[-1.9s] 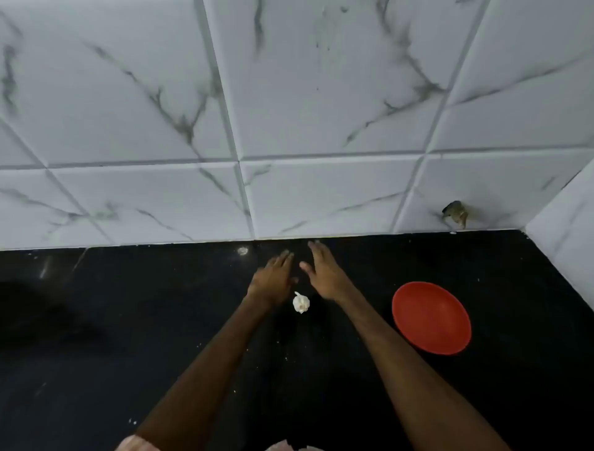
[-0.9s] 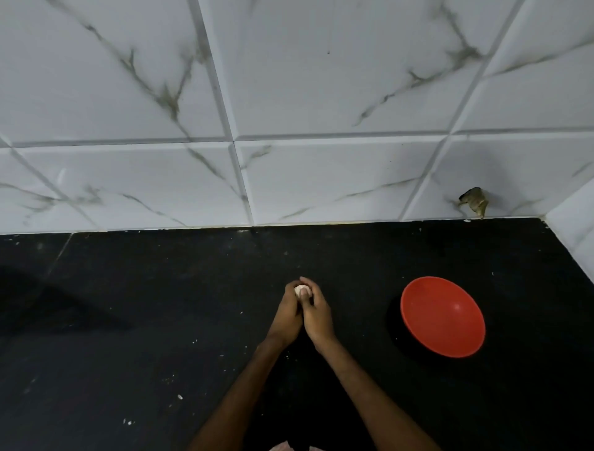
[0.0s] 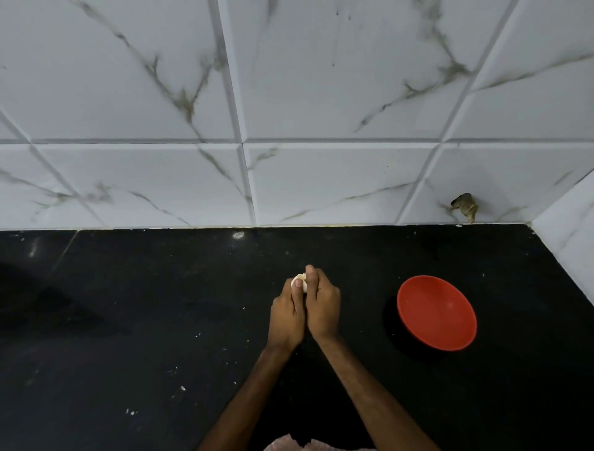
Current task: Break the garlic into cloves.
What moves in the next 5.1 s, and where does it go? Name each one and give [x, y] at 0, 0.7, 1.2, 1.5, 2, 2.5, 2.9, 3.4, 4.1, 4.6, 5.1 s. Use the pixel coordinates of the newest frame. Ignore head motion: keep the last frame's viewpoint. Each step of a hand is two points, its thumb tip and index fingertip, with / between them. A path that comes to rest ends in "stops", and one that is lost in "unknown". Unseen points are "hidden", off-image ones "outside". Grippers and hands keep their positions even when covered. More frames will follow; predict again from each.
white garlic bulb: [300, 283] [301, 283] [306, 289] [307, 293] [300, 299] [313, 295] [315, 299] [303, 299] [306, 304] stops
left hand: [295, 278]/[309, 289] [283, 275]/[300, 284] [290, 276]/[314, 293] [293, 285]/[315, 297] [288, 284]/[308, 300] [300, 291]/[307, 301] [298, 298]/[303, 306] [290, 295]/[296, 300] [292, 302]/[298, 308] [295, 300]/[302, 308] [300, 305]/[303, 309]
right hand: [310, 270]/[299, 280] [302, 269]/[298, 278] [309, 278]/[304, 283] [300, 283]/[297, 283] [294, 291]/[298, 291] [309, 288]/[302, 298] [304, 293]/[304, 295] [302, 291]/[301, 294] [295, 302]/[295, 301] [306, 310]/[297, 301] [309, 316]/[305, 301]

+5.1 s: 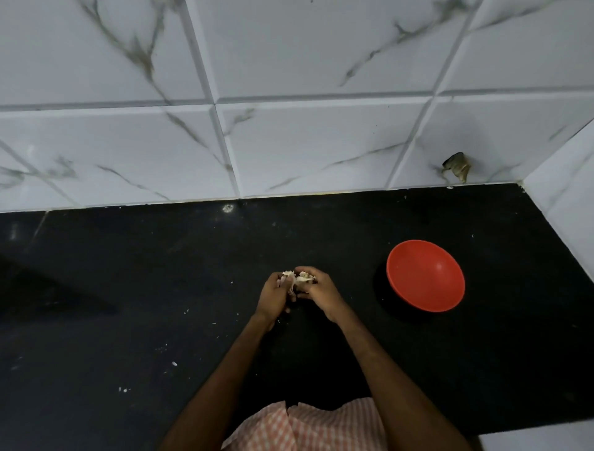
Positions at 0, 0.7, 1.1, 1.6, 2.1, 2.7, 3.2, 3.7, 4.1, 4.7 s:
left hand: [289, 276]/[292, 280] [288, 280]/[284, 280] [285, 277]/[283, 283] [286, 275]/[283, 279] [285, 272]/[290, 274] [281, 272]/[286, 274] [276, 279]/[283, 278] [275, 289]/[281, 280] [284, 280]/[283, 278] [281, 292]/[281, 281]
right hand: [299, 286]/[294, 271] [306, 292]/[293, 272] [312, 273]/[306, 258] [284, 272]/[287, 271] [302, 270]/[292, 267] [299, 272]/[291, 267] [300, 273]/[296, 270] [307, 261]/[304, 259] [311, 263]/[305, 262] [319, 265]/[312, 263]

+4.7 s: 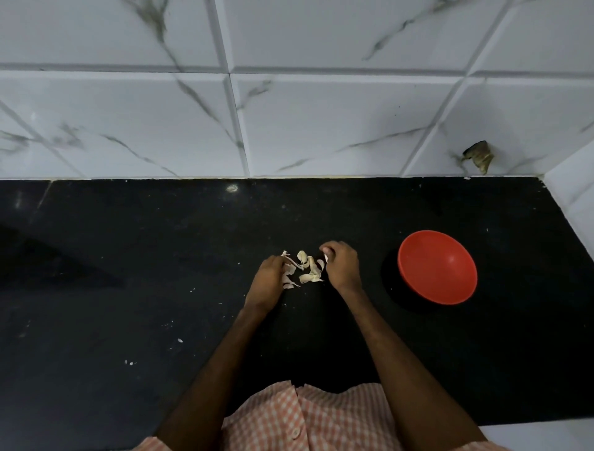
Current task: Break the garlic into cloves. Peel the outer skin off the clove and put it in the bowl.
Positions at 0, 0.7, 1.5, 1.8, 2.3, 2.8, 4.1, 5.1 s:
white garlic bulb: [303, 268] [296, 266] [291, 269] [289, 267] [293, 271] [300, 269] [298, 275] [302, 274]
garlic stalk with root base: hidden hidden hidden hidden hidden hidden [270, 261] [259, 273]
left hand: [288, 276]/[289, 265] [287, 258]/[293, 258] [286, 284]/[282, 275] [285, 276]/[281, 274] [278, 275]/[284, 264] [283, 271]/[285, 265] [277, 274]/[267, 264] [301, 257]/[298, 253]
right hand: [328, 251]/[322, 248] [297, 260]/[296, 258] [299, 259]/[302, 264] [291, 265]/[293, 268] [302, 265]/[296, 261] [314, 266]/[315, 261] [298, 257]/[295, 255] [302, 253]/[307, 254]

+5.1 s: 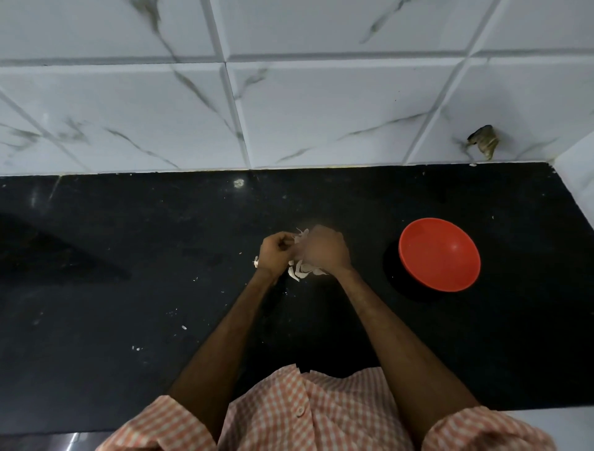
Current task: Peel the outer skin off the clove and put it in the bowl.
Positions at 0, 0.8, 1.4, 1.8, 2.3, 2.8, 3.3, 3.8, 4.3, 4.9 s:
left hand: [301, 246]/[299, 243] [278, 252]/[282, 246] [303, 253]/[299, 260] [292, 251]/[291, 254] [294, 254]/[297, 251] [309, 255]/[305, 255] [317, 257]/[316, 253] [304, 259]/[302, 259] [299, 244]/[299, 239] [306, 244]/[307, 244]
right hand: [302, 242]/[308, 243] [308, 270]/[308, 259] [307, 262]/[307, 264] [307, 261]/[302, 258] [314, 264]/[319, 251] [323, 254]/[326, 256] [320, 245]/[317, 259] [327, 248]/[325, 240] [324, 253]/[322, 250] [311, 246]/[312, 247]

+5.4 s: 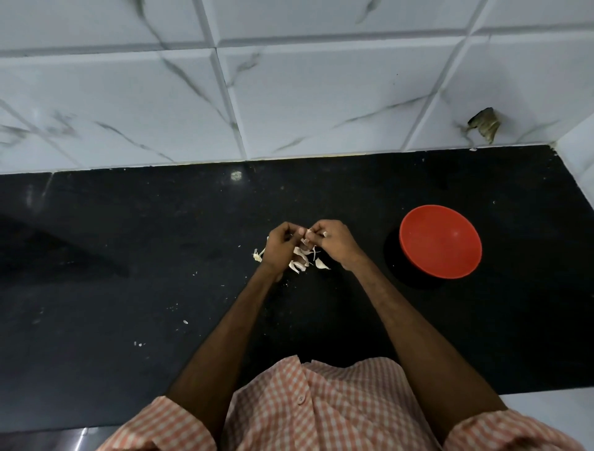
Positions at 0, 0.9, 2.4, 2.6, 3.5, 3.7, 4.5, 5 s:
left hand: [303, 233]/[303, 236] [299, 236]/[297, 236] [311, 236]/[306, 237] [311, 238]/[307, 232] [297, 249]/[296, 241] [285, 256]/[281, 235] [308, 240]/[310, 230] [297, 237]/[296, 235]
right hand: [306, 234]/[308, 238] [317, 241]/[326, 240] [318, 236]/[311, 231] [319, 236]/[313, 233] [314, 248]/[321, 249] [339, 241]/[332, 235] [308, 238]/[309, 239] [307, 235]/[308, 234]

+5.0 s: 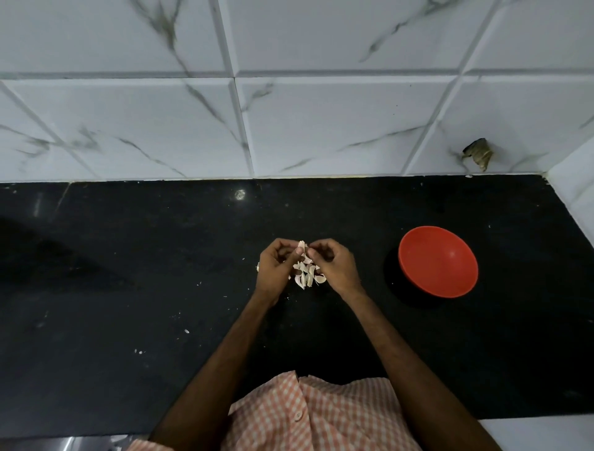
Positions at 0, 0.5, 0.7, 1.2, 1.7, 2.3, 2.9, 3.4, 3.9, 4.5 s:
single garlic clove: [302, 246] [305, 249] [307, 251] [311, 251] [299, 242] [302, 241] [312, 254] [316, 255] [313, 245] [314, 245]
left hand: [301, 250]/[300, 248] [302, 251]/[302, 249] [303, 254]/[304, 252] [312, 257]/[312, 250] [299, 247]/[303, 243] [299, 245]/[306, 241] [307, 255]/[310, 255] [308, 256]/[314, 253] [306, 242]/[310, 244] [306, 248]/[311, 251]
right hand: [310, 249]/[310, 248] [314, 251]/[309, 252] [314, 256]/[310, 255] [313, 252]/[313, 253] [314, 251]/[313, 253] [343, 255]/[344, 260] [313, 247]/[317, 251] [319, 246]/[309, 256] [319, 236]/[310, 244] [320, 234]/[315, 239]

